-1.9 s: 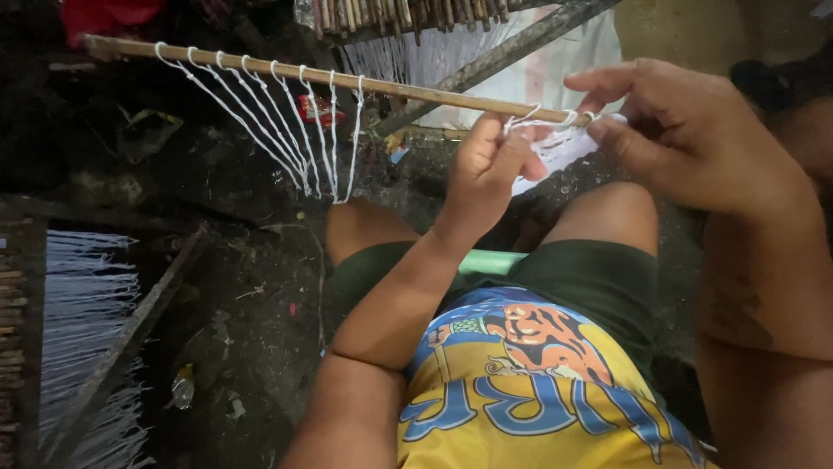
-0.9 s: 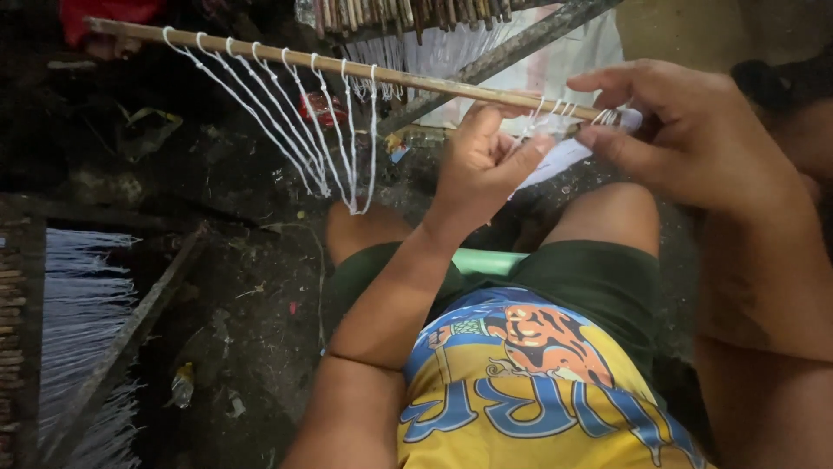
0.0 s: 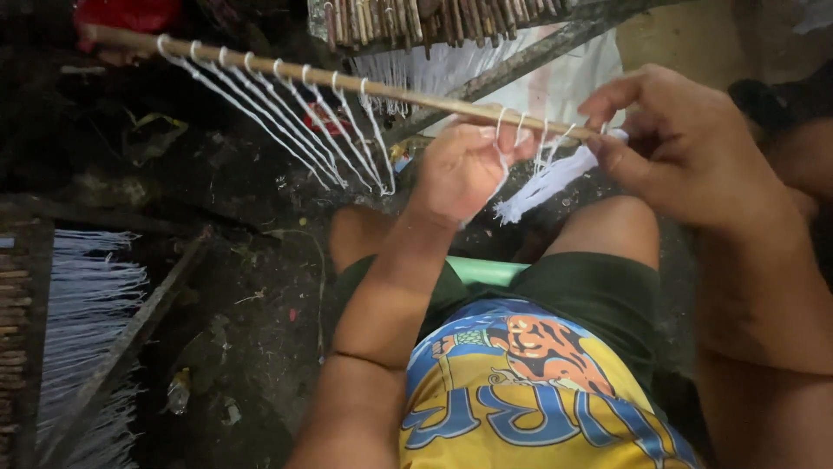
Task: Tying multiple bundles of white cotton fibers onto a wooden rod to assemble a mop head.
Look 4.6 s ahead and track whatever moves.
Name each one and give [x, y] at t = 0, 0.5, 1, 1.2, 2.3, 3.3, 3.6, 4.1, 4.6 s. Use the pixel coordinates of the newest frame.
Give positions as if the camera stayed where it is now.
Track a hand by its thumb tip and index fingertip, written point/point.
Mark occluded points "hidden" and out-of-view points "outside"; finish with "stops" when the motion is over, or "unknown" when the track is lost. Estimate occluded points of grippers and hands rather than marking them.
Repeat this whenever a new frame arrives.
wooden rod with knotted white strings: [349, 82] [339, 76] [354, 69] [355, 70] [392, 72] [347, 87] [347, 79] [344, 80] [342, 68]
left hand: [493, 132]/[497, 151] [446, 122]/[455, 142] [402, 112]/[410, 117] [401, 113]/[405, 116] [535, 126]/[549, 98] [525, 139]/[532, 130] [542, 148]/[547, 140] [554, 144]/[532, 168] [509, 129]/[517, 120]
right hand: [595, 138]/[588, 111] [576, 140]/[551, 118] [591, 129]/[574, 116] [590, 126]/[576, 113] [595, 125]/[580, 106] [596, 139]/[572, 108] [601, 140]/[573, 103] [595, 143]/[579, 87] [595, 135]/[587, 114]

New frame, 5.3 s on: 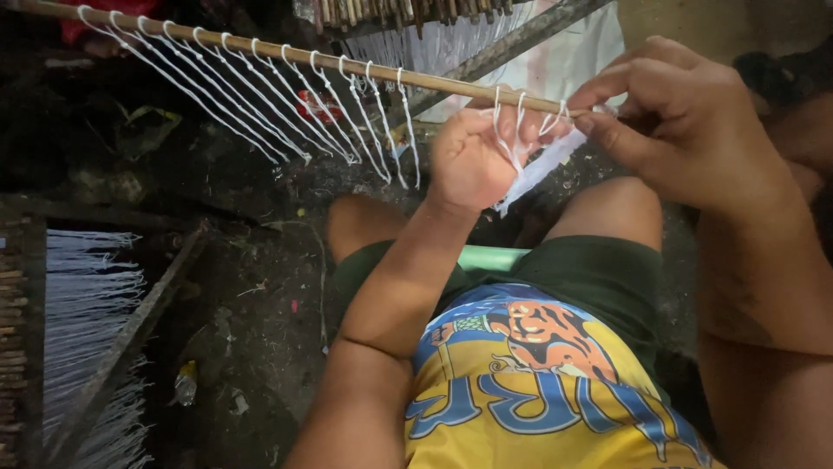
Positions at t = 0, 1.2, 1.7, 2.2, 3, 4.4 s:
wooden rod with knotted white strings: [306, 57] [357, 64] [331, 182] [342, 147] outside [334, 66]
bundle of white cotton strings: [549, 159] [564, 153] [451, 236] [444, 221] [694, 117] [561, 147]
left hand: [494, 118]/[502, 141] [425, 100]/[421, 133] unknown
right hand: [580, 114]/[574, 102] [603, 122]/[578, 103] [419, 158]/[388, 158] [406, 135]/[378, 142] [739, 40]/[695, 3] [654, 114]/[647, 142]

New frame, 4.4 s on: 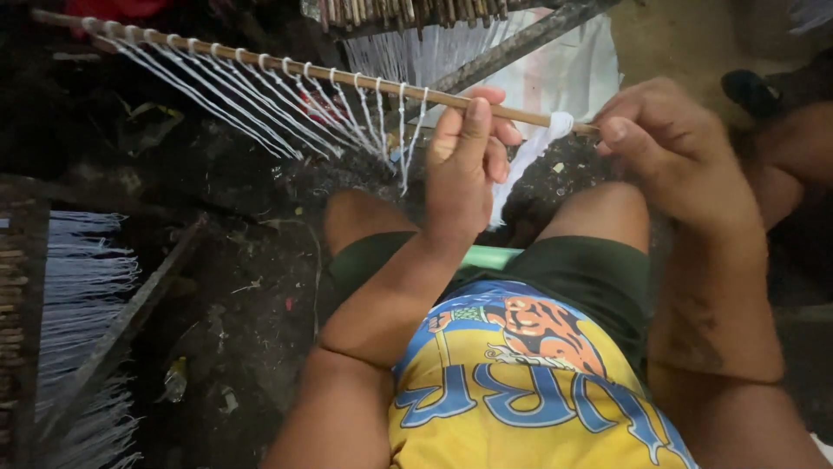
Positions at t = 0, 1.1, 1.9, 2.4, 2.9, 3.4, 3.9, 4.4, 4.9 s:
wooden rod with knotted white strings: [312, 70] [301, 98] [296, 103] [307, 78] [311, 69] [314, 93] [297, 107] [314, 105] [315, 91]
bundle of white cotton strings: [527, 154] [530, 151] [534, 160] [553, 153] [559, 145] [561, 149] [573, 145] [567, 159] [546, 168]
left hand: [477, 105]/[500, 99] [491, 136]/[503, 135] [517, 163]/[504, 123] [558, 170]/[549, 155] [534, 142]/[539, 140] [542, 165]/[535, 146] [517, 153]/[520, 132] [493, 135]/[511, 126] [513, 146]/[515, 145]
right hand: [609, 124]/[606, 151] [585, 129]/[565, 157] [587, 136]/[545, 133] [597, 124]/[574, 161] [615, 127]/[588, 164] [616, 133]/[598, 169] [608, 137]/[565, 133] [628, 128]/[608, 160] [630, 129]/[592, 130]

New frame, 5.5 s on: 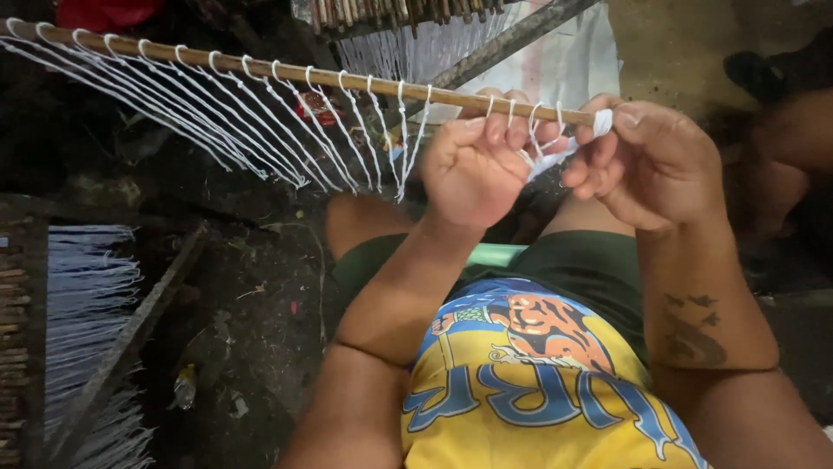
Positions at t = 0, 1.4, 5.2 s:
wooden rod with knotted white strings: [302, 74] [446, 2] hidden
bundle of white cotton strings: [557, 156] [595, 129] [565, 169]
left hand: [483, 130]/[492, 146] [473, 146]/[476, 171] outside
right hand: [621, 121]/[599, 159] [717, 52]/[681, 49] [570, 175]/[571, 175]

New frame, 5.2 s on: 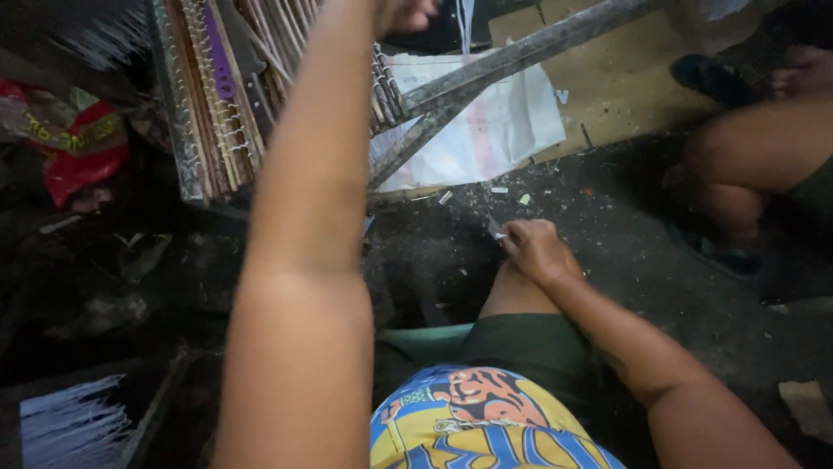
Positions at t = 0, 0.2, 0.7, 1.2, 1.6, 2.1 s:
wooden rod with knotted white strings: hidden [444, 15] [402, 33] [390, 46] [407, 85] [395, 76]
left hand: outside/[446, 3] [446, 32]/[447, 33] [432, 53]/[430, 69] [418, 63]/[409, 80] [403, 76]/[403, 77] [381, 72]/[399, 54]

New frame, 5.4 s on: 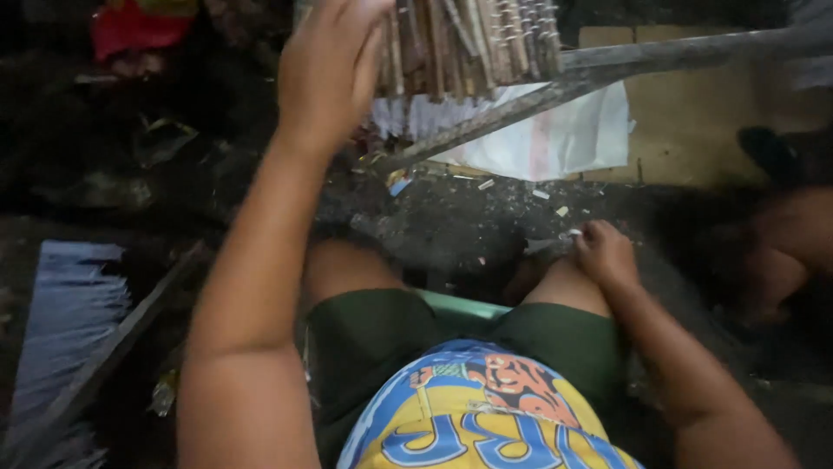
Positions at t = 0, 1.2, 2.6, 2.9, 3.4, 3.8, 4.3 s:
bundle of white cotton strings: [557, 240] [449, 267] [445, 266] [448, 264] [463, 290] [458, 282] [457, 281]
left hand: [394, 21]/[392, 12] [447, 267]/[450, 257] [447, 261]/[448, 264] [454, 266]/[453, 268] [469, 293]/[462, 296] [465, 285]/[460, 291] [467, 284]/[456, 290]
right hand: [578, 236]/[583, 234] [450, 272]/[450, 274] [557, 257]/[577, 256] [546, 258]/[562, 252] [556, 257]/[560, 250] [604, 111]/[578, 54] [531, 75]/[546, 32]

